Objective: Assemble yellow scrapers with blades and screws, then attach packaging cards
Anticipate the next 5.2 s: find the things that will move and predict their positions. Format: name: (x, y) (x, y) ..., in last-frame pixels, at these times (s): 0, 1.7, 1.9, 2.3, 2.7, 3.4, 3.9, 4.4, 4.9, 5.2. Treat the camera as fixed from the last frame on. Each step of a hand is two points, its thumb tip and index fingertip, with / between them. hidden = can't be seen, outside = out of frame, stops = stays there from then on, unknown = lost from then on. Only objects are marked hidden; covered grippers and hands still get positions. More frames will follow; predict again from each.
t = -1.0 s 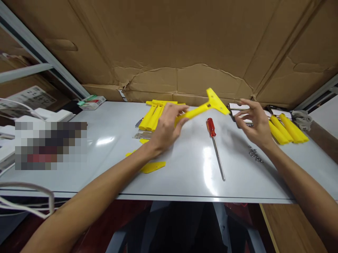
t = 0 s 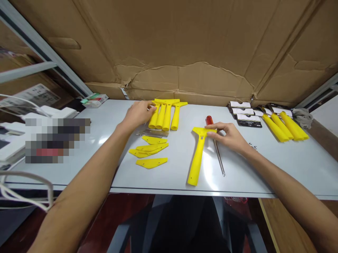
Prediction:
yellow scraper handle: (199, 153) (199, 150) (199, 150) (199, 150) (199, 150) (199, 150) (199, 150) (193, 155) (191, 133) (182, 129)
steel scraper blade: (154, 134) hidden (176, 133) (195, 135) (202, 129) (209, 132) (206, 130) (223, 112) (219, 119) (217, 122)
right hand: (207, 133)/(205, 129) (209, 131)/(203, 127) (209, 129)/(205, 120) (205, 135)/(204, 132) (216, 130)/(213, 124) (226, 136)/(229, 132) (221, 136)/(222, 128) (225, 121)/(224, 112) (216, 130)/(218, 125) (215, 131)/(214, 123)

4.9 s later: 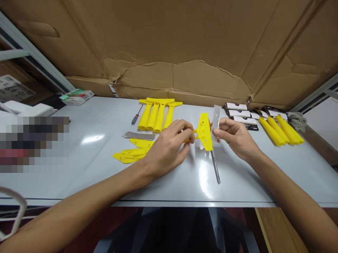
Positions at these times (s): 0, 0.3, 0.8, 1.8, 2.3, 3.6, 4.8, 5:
yellow scraper handle: (185, 137) (175, 132) (176, 136) (178, 137) (178, 140) (175, 140) (145, 114) (148, 114)
steel scraper blade: (216, 122) (215, 125) (209, 135) (211, 136) (212, 139) (212, 140) (180, 101) (183, 103)
left hand: (186, 139)/(192, 143) (182, 135)/(189, 138) (185, 137)/(194, 135) (184, 140)/(209, 136) (186, 143)/(209, 135) (190, 139)/(212, 134) (161, 110)/(177, 96) (162, 112)/(179, 98)
right hand: (213, 134)/(215, 128) (212, 135)/(211, 126) (215, 133)/(210, 129) (210, 137)/(210, 135) (210, 138)/(213, 139) (212, 138)/(213, 141) (202, 156)/(195, 154) (184, 168)/(174, 165)

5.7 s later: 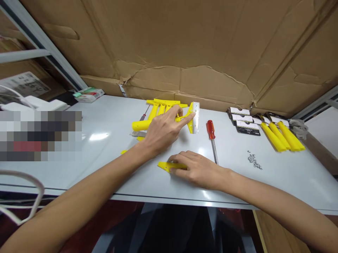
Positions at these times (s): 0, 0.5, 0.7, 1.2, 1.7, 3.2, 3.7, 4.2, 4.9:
yellow scraper handle: (165, 122) (168, 125) (169, 126) (171, 129) (171, 128) (174, 133) (173, 132) (175, 132) (176, 134)
steel scraper blade: (196, 117) (198, 122) (199, 121) (201, 125) (202, 122) (206, 129) (204, 127) (206, 128) (209, 129)
yellow blade cover plate: (172, 167) (191, 170) (207, 144) (218, 114) (214, 124) (213, 137) (213, 118) (208, 126) (207, 129)
left hand: (175, 121)/(193, 114) (178, 123)/(196, 118) (180, 125)/(196, 120) (181, 128)/(199, 122) (180, 126)/(200, 119) (184, 132)/(204, 127) (185, 130)/(200, 124) (186, 131)/(201, 125) (189, 132)/(200, 128)
right hand: (178, 173)/(174, 170) (199, 165)/(189, 170) (204, 143)/(196, 147) (229, 115)/(212, 111) (211, 122)/(209, 127) (203, 129)/(210, 136) (216, 118)/(216, 106) (207, 127)/(206, 122) (205, 130)/(209, 125)

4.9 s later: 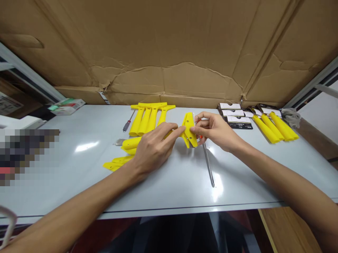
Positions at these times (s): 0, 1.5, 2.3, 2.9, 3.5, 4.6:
yellow scraper handle: (157, 138) (159, 137) (158, 138) (153, 136) (160, 141) (151, 145)
steel scraper blade: (194, 129) (194, 129) (191, 129) (194, 137) (191, 133) (197, 145)
yellow blade cover plate: (190, 130) (189, 130) (185, 131) (184, 136) (185, 133) (191, 146)
left hand: (173, 135)/(184, 129) (173, 134)/(184, 130) (180, 134)/(177, 131) (177, 136)/(184, 136) (180, 137)/(179, 135) (174, 153)/(185, 157)
right hand: (187, 132)/(194, 125) (184, 131)/(189, 129) (182, 137)/(190, 135) (186, 142)/(185, 137) (210, 120)/(213, 128) (226, 139)/(223, 137)

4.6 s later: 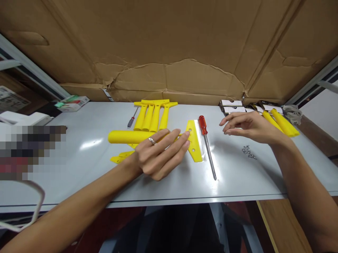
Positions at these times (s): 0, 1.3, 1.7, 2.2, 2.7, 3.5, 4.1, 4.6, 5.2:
yellow scraper handle: (156, 139) (160, 138) (160, 138) (161, 139) (159, 139) (158, 139) (156, 137) (156, 136) (177, 171)
steel scraper blade: (200, 140) (197, 136) (198, 132) (197, 133) (196, 132) (197, 133) (195, 130) (192, 125) (207, 146)
yellow blade cover plate: (194, 141) (194, 139) (194, 133) (193, 135) (192, 133) (193, 134) (191, 132) (187, 127) (202, 149)
small metal screw: hidden hidden hidden hidden hidden hidden (242, 143) (245, 138) (212, 130)
left hand: (178, 148)/(188, 151) (183, 145)/(192, 145) (178, 136)/(189, 138) (179, 136)/(191, 137) (179, 135)/(190, 136) (179, 135)/(190, 137) (177, 133)/(190, 134) (177, 131)/(186, 128) (206, 157)/(194, 146)
right hand: (227, 135)/(225, 133) (204, 155)/(195, 149) (235, 133)/(234, 133) (253, 151)/(249, 148) (260, 160)/(252, 147) (242, 145)/(240, 145) (245, 146)/(243, 144) (245, 139)/(247, 139) (215, 131)/(215, 127)

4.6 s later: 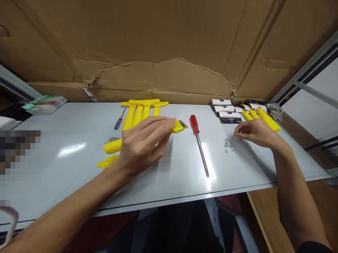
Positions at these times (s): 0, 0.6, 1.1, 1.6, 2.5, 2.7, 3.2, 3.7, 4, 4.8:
yellow scraper handle: (145, 137) (169, 171) (169, 174) (169, 174) (169, 174) (169, 174) (169, 174) (168, 172) (168, 167) (167, 165)
steel scraper blade: (183, 124) (198, 145) (200, 153) (199, 152) hidden hidden hidden (197, 146) (196, 143) (195, 143)
yellow blade cover plate: (177, 126) (193, 148) (194, 153) (193, 153) (194, 152) (194, 152) (194, 152) (192, 149) (191, 146) (190, 145)
small metal screw: (234, 135) (202, 128) (189, 144) (189, 144) (189, 146) (189, 146) (189, 145) (188, 144) (186, 140) (185, 140)
red-handled screwdriver: (199, 143) (199, 143) (199, 143) (199, 143) (199, 143) (199, 143) (199, 143) (199, 143) (199, 143) (220, 115)
left hand: (168, 131)/(177, 128) (197, 155)/(185, 146) (201, 157)/(188, 149) (201, 156)/(187, 149) (199, 161)/(189, 151) (199, 160)/(190, 150) (199, 161)/(189, 150) (197, 159)/(185, 148) (195, 157)/(184, 145) (193, 142)/(180, 145)
right hand: (234, 136)/(236, 136) (205, 130)/(205, 126) (191, 149)/(188, 145) (192, 148)/(190, 145) (191, 147)/(190, 145) (191, 147)/(190, 145) (191, 148)/(189, 146) (199, 134)/(200, 127) (198, 144)/(193, 130) (218, 114)/(224, 96)

